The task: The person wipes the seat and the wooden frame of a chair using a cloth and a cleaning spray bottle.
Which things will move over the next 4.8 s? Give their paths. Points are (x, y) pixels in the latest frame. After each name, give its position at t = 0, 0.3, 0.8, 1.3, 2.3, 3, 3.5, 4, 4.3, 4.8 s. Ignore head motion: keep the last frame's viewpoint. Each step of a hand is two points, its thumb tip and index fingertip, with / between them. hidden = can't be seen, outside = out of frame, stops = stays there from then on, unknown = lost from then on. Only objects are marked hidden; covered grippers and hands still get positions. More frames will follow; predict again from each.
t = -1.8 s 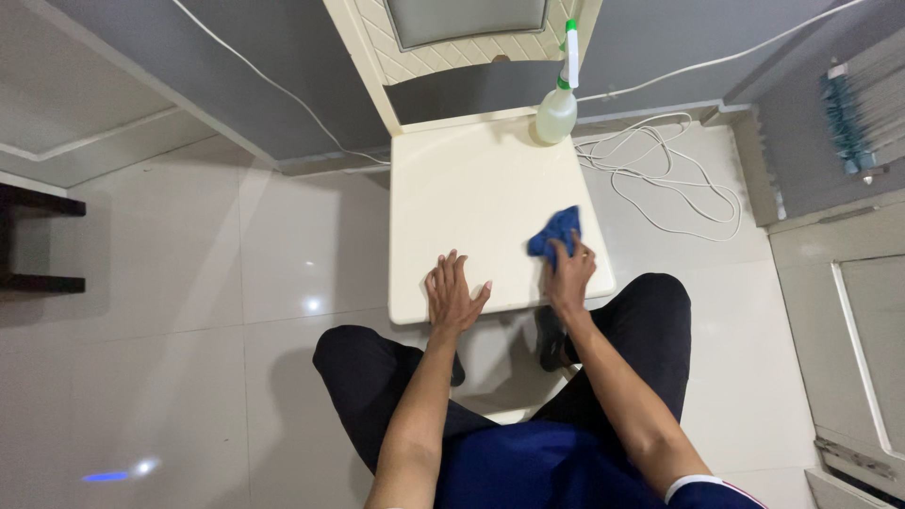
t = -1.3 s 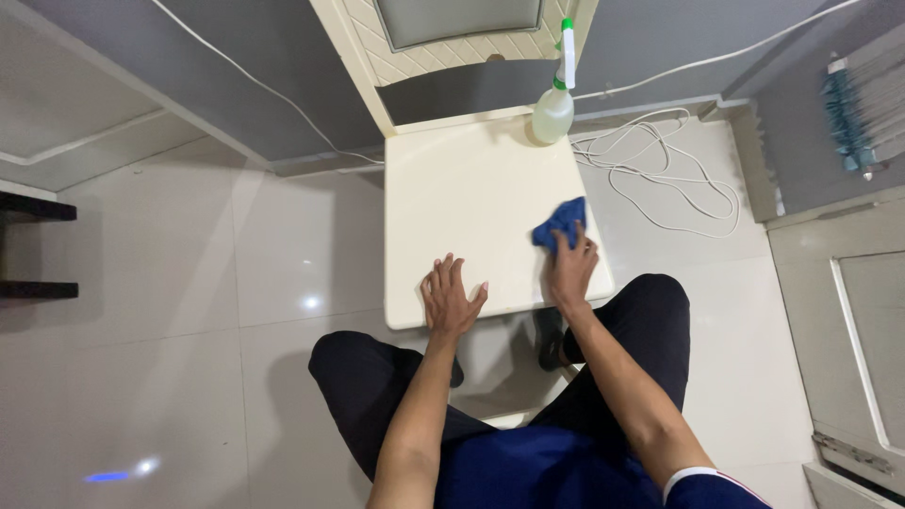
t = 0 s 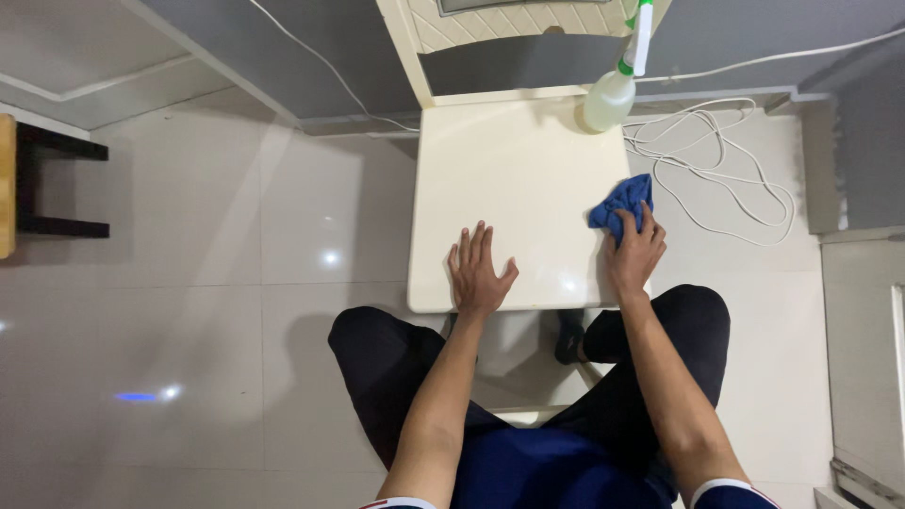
blue cleaning cloth: (622, 205) (590, 214) (606, 203) (614, 186) (576, 196) (523, 269) (519, 275) (525, 264) (534, 229) (501, 223)
left hand: (512, 262)/(487, 229) (513, 259)/(488, 226) (512, 261)/(487, 228) (510, 263)/(485, 230) (503, 263)/(483, 230) (504, 261)/(474, 229) (503, 262)/(477, 231) (495, 261)/(488, 232) (498, 260)/(486, 233) (496, 251)/(479, 231)
right hand: (609, 231)/(618, 208) (593, 249)/(589, 223) (602, 237)/(602, 209) (597, 212)/(604, 184) (559, 224)/(566, 202) (538, 298)/(528, 276) (536, 306)/(523, 282) (541, 294)/(531, 272) (529, 265)/(527, 241) (509, 255)/(505, 232)

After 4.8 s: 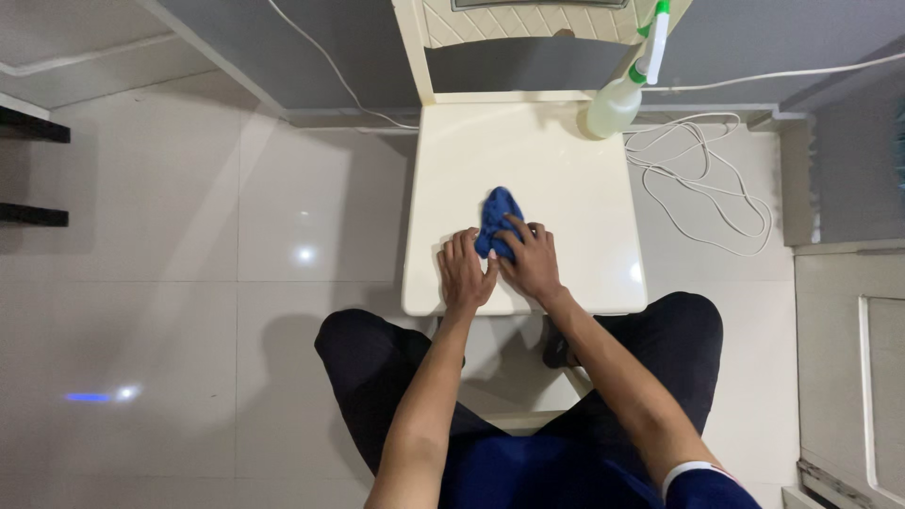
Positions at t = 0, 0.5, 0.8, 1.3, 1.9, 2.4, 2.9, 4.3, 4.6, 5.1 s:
blue cleaning cloth: (498, 222) (489, 218) (568, 179) (586, 187) (543, 227) (563, 231) (507, 244) (497, 282) (433, 255) (458, 256)
left hand: (492, 251)/(476, 230) (494, 252)/(473, 229) (495, 251)/(473, 229) (500, 257)/(473, 222) (499, 254)/(477, 222) (552, 272)/(534, 232) (510, 280)/(511, 253) (489, 316)/(497, 287) (459, 273)/(441, 254) (478, 281)/(466, 253)
right hand: (504, 255)/(502, 232) (505, 252)/(496, 229) (552, 216)/(558, 189) (576, 224)/(581, 198) (556, 260)/(549, 236) (539, 261)/(561, 232) (530, 291)/(555, 241) (503, 312)/(548, 248) (503, 309)/(549, 247) (493, 277)/(516, 235)

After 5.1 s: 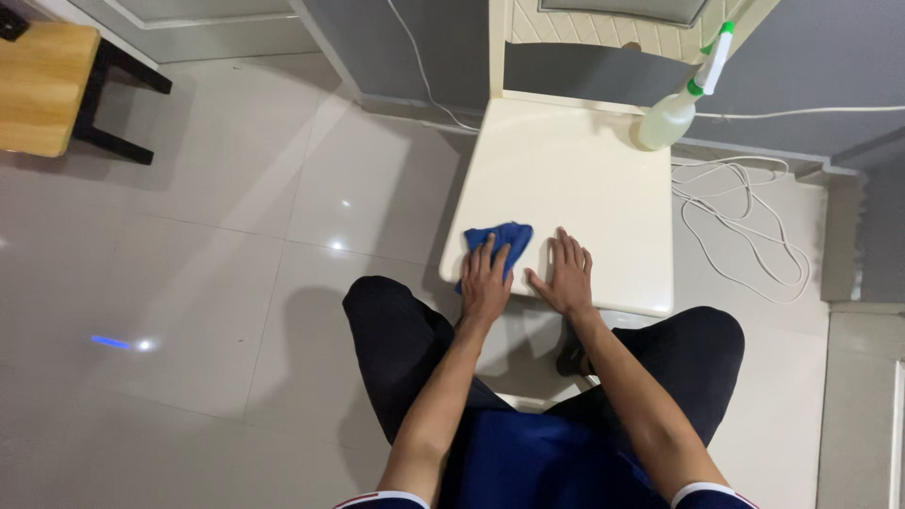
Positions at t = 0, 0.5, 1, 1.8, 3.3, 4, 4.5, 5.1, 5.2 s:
blue cleaning cloth: (496, 246) (454, 238) (459, 226) (462, 183) (511, 268) (582, 294) (557, 298) (548, 278) (553, 283)
left hand: (510, 273)/(504, 244) (471, 254)/(445, 239) (482, 241)/(455, 222) (476, 186)/(458, 193) (490, 298)/(519, 266) (579, 316)/(615, 313) (563, 329)/(589, 321) (555, 303)/(551, 273) (574, 307)/(570, 278)
right hand: (525, 271)/(554, 236) (524, 267)/(554, 242) (524, 270)/(549, 237) (527, 271)/(549, 240) (586, 293)/(615, 259) (659, 297)/(688, 277) (662, 299)/(688, 289) (717, 314)/(703, 298) (719, 315)/(704, 296)

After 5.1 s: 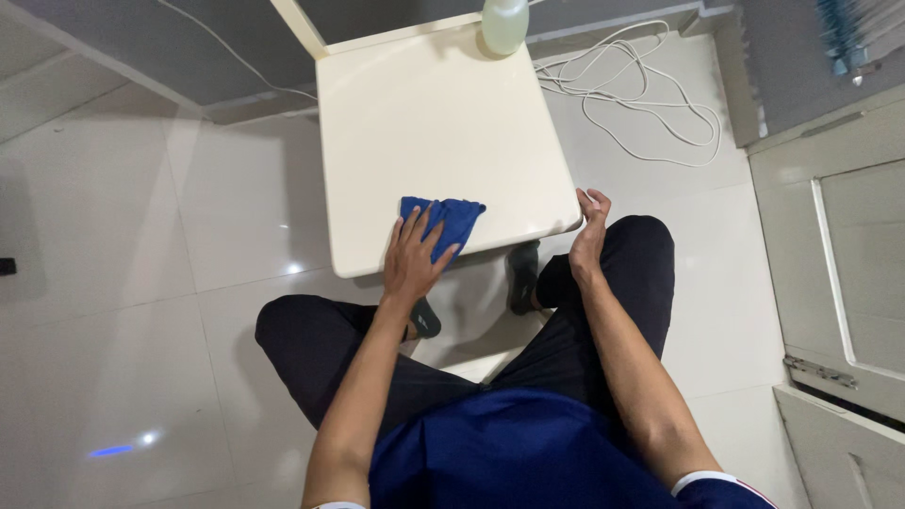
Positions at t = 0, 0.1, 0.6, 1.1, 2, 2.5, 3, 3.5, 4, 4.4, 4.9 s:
blue cleaning cloth: (441, 226) (448, 230) (540, 231) (466, 215) (368, 212) (393, 221) (397, 217) (348, 214) (396, 211) (373, 200) (378, 199)
left hand: (456, 247)/(444, 220) (474, 244)/(463, 218) (552, 266)/(576, 230) (492, 231)/(478, 203) (400, 210)/(378, 198) (405, 237)/(375, 221) (408, 221)/(377, 207) (357, 214)/(334, 207) (413, 225)/(352, 218) (377, 216)/(334, 197) (387, 220)/(371, 200)
right hand: (600, 201)/(590, 189) (602, 201)/(591, 187) (630, 205)/(601, 197) (506, 216)/(519, 184) (464, 208)/(468, 180) stops

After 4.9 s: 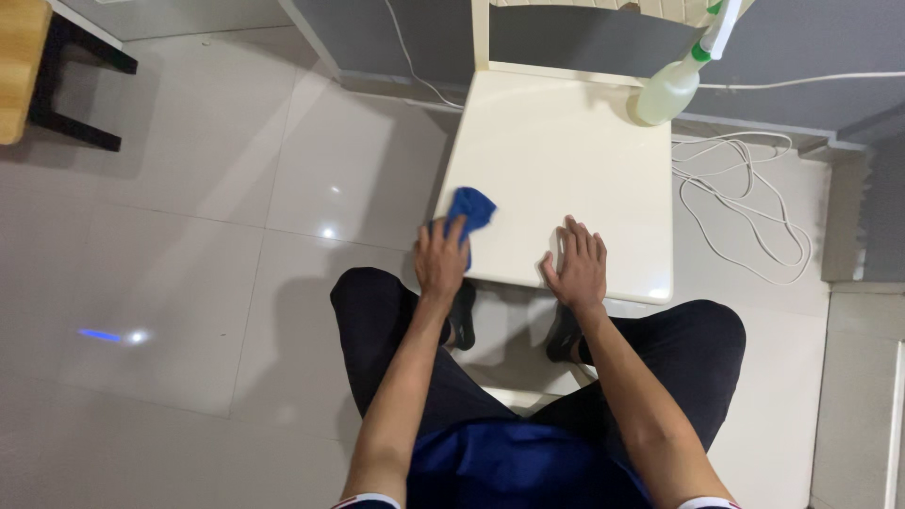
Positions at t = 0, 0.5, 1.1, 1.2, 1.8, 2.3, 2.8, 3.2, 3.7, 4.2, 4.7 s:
blue cleaning cloth: (467, 216) (448, 212) (450, 199) (445, 197) (465, 202) (483, 230) (492, 240) (495, 237) (502, 249) (498, 249) (493, 243)
left hand: (467, 239)/(460, 216) (450, 224)/(433, 208) (461, 219)/(449, 198) (457, 216)/(440, 195) (479, 229)/(467, 206) (478, 247)/(445, 210) (524, 257)/(505, 218) (495, 255)/(448, 236) (493, 244)/(478, 239) (470, 238)/(462, 239) (470, 241)/(455, 238)
right hand: (550, 253)/(564, 228) (549, 253)/(563, 228) (551, 254)/(564, 230) (550, 255)/(564, 231) (553, 260)/(567, 233) (551, 258)/(564, 233) (527, 257)/(548, 229) (521, 250)/(529, 246) (560, 235)/(575, 236) (523, 253)/(529, 251) (522, 242)/(545, 223)

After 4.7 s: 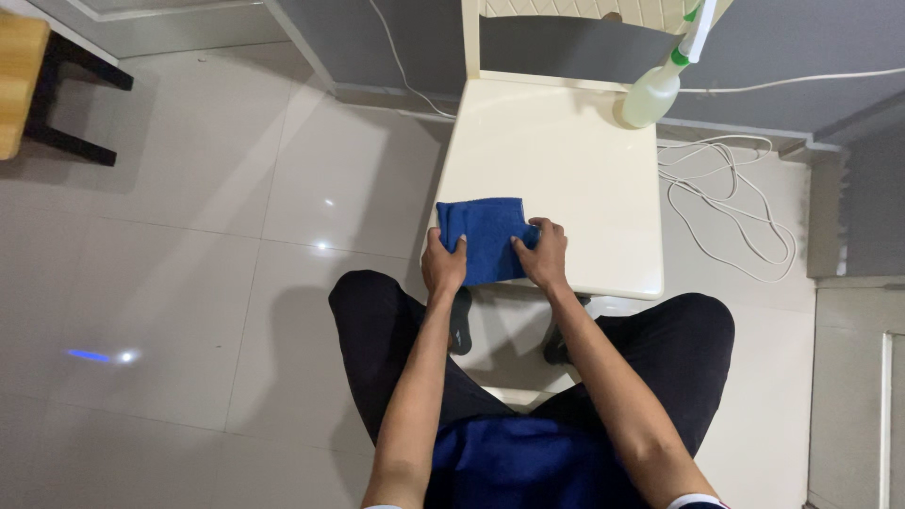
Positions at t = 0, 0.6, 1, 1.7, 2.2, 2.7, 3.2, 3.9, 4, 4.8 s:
blue cleaning cloth: (485, 239) (491, 217) (471, 206) (465, 222) (462, 215) (484, 229) (494, 227) (430, 167) (475, 166) (492, 167)
left hand: (463, 237)/(447, 235) (501, 243)/(472, 219) (484, 227)/(449, 204) (465, 238)/(458, 205) (462, 241)/(454, 209) (473, 251)/(480, 220) (482, 250)/(479, 217) (449, 185)/(426, 164) (484, 192)/(465, 162) (485, 194)/(479, 161)
right hand: (513, 237)/(535, 219) (534, 213)/(498, 227) (526, 229)/(529, 222) (525, 247)/(533, 219) stops

